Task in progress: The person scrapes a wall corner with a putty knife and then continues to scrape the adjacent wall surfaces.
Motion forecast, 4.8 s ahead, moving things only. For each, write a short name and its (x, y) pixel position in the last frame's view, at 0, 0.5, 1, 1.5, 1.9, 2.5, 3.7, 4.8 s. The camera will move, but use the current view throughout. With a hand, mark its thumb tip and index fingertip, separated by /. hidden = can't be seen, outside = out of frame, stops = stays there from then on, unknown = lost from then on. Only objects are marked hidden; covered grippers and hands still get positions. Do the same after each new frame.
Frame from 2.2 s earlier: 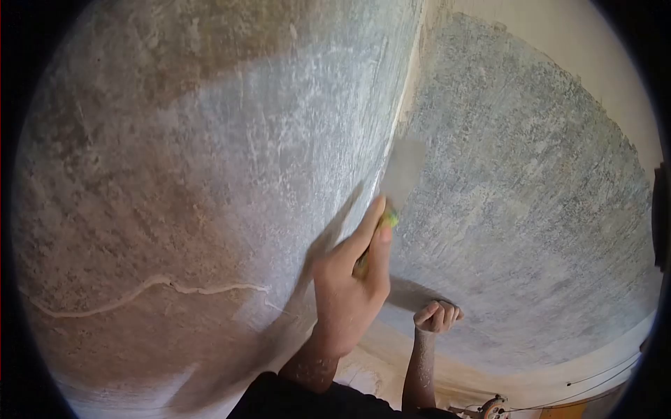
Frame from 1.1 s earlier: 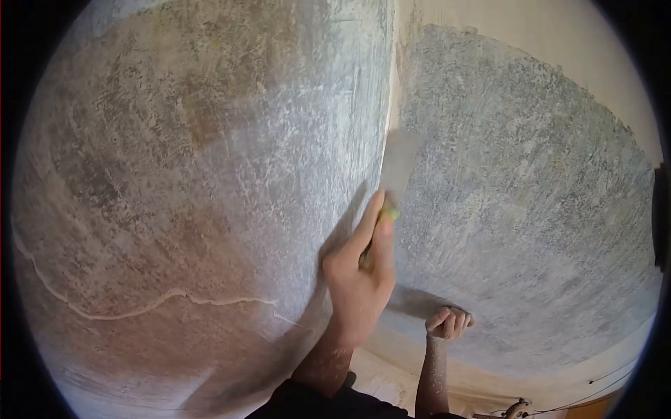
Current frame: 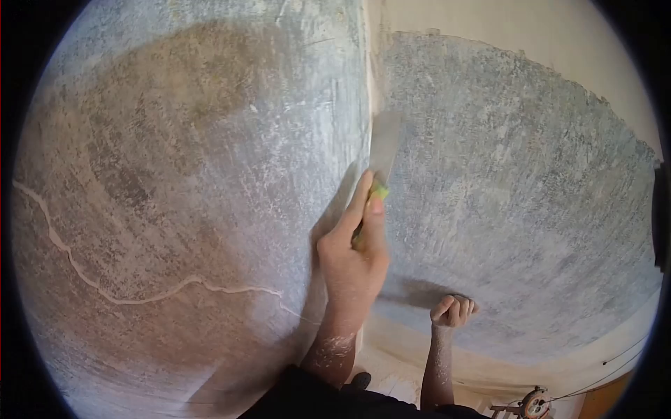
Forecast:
putty knife with green-yellow handle: (379, 185) (381, 178) (383, 246) (379, 192) (379, 181) (387, 166) (384, 160) (379, 221)
left hand: (372, 209)/(366, 184) (376, 204)/(365, 176) (383, 264)/(374, 239) (377, 207)/(366, 188) (380, 199)/(367, 179) (388, 182)/(368, 159) (387, 176)/(365, 152) (379, 236)/(366, 214)

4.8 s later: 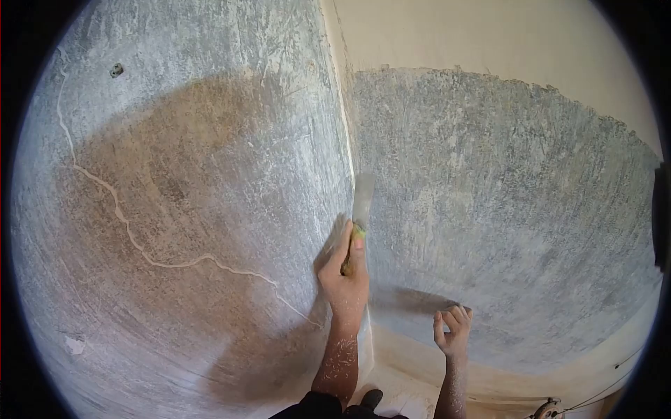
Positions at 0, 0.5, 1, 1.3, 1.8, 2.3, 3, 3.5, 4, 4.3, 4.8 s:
putty knife with green-yellow handle: (359, 227) (348, 202) (348, 169) (347, 184) (349, 151) (340, 146) (344, 144) (339, 140) (349, 143) (353, 143) (360, 167)
left hand: (359, 240)/(348, 222) (347, 214)/(337, 196) (345, 184)/(338, 170) (348, 192)/(339, 175) (347, 161)/(339, 146) (333, 155)/(329, 144) (342, 149)/(334, 133) (335, 151)/(327, 136) (342, 152)/(332, 133) (350, 158)/(337, 142) (361, 181)/(343, 161)

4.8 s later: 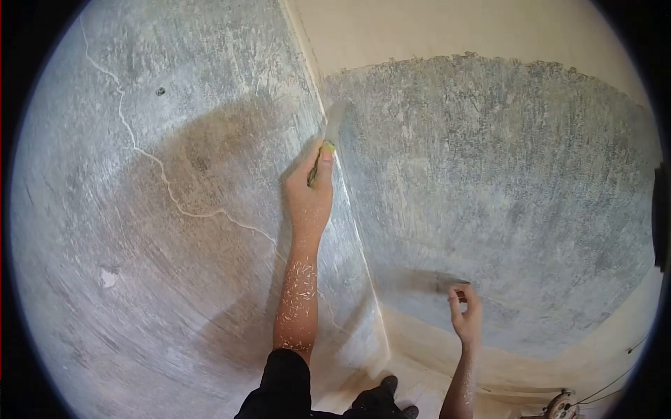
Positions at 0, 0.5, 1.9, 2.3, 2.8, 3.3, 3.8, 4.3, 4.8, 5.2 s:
putty knife with green-yellow handle: (328, 145) (314, 121) (316, 129) (306, 111) (315, 120) (345, 132) (340, 83) (353, 82) (366, 101) (416, 246)
left hand: (327, 153)/(318, 143) (313, 130)/(308, 120) (314, 139)/(310, 129) (305, 123)/(303, 113) (314, 131)/(311, 118) (341, 139)/(336, 121) (343, 97)/(334, 79) (358, 105)/(347, 82) (367, 117)/(362, 97) (415, 254)/(413, 258)
right hand: (453, 292)/(453, 289) (462, 279)/(457, 283) (462, 282)/(457, 287) (464, 280)/(456, 287) (463, 280)/(455, 289) (464, 281)/(456, 289) (464, 282)/(456, 289) (463, 280)/(455, 291) (454, 280)/(447, 285) (407, 286)/(427, 263)

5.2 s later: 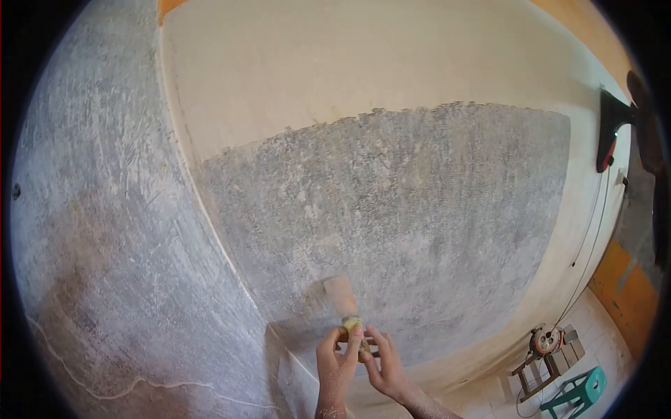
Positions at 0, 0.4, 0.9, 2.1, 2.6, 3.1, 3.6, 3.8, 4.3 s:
putty knife with green-yellow handle: (351, 319) (405, 302) (459, 162) (471, 174) (492, 178) (498, 168) (515, 170) (505, 149) (527, 138)
left hand: (358, 328)/(355, 331) (348, 340)/(350, 333) (327, 344)/(331, 347) (331, 343)/(332, 347) (330, 343)/(329, 349) (333, 342)/(330, 348) (337, 342)/(305, 332) (352, 336)/(318, 326) (355, 336)/(319, 326)
right hand: (363, 357)/(369, 328) (405, 325)/(408, 300) (465, 199)/(463, 161) (477, 194)/(472, 170) (495, 197)/(491, 174) (500, 181)/(495, 162) (517, 182)/(514, 164) (516, 166)/(507, 158) (535, 158)/(528, 147)

